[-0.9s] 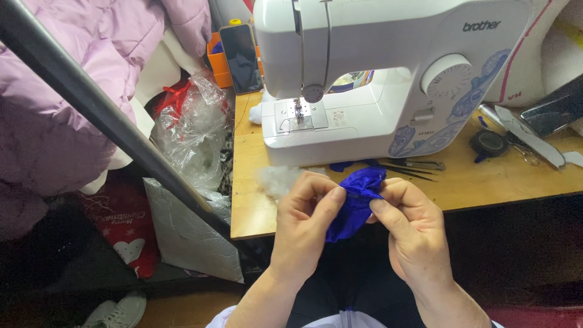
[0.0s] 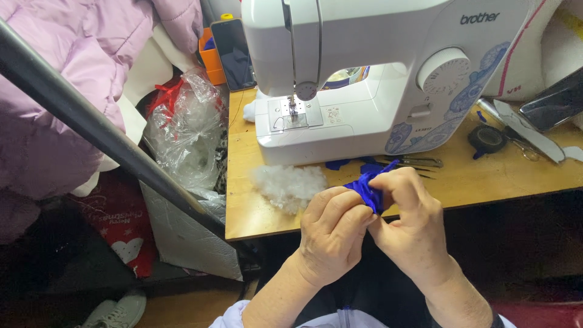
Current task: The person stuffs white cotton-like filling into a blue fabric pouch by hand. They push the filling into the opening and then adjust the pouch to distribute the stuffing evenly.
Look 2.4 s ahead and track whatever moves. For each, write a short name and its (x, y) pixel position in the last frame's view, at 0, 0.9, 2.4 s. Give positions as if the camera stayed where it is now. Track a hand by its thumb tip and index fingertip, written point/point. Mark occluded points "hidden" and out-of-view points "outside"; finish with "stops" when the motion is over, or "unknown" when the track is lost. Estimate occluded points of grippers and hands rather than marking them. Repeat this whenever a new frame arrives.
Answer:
blue fabric pouch: (368, 190) (360, 190) (361, 180)
left hand: (365, 215)/(368, 210) (347, 190)/(346, 195) (352, 196)/(353, 197)

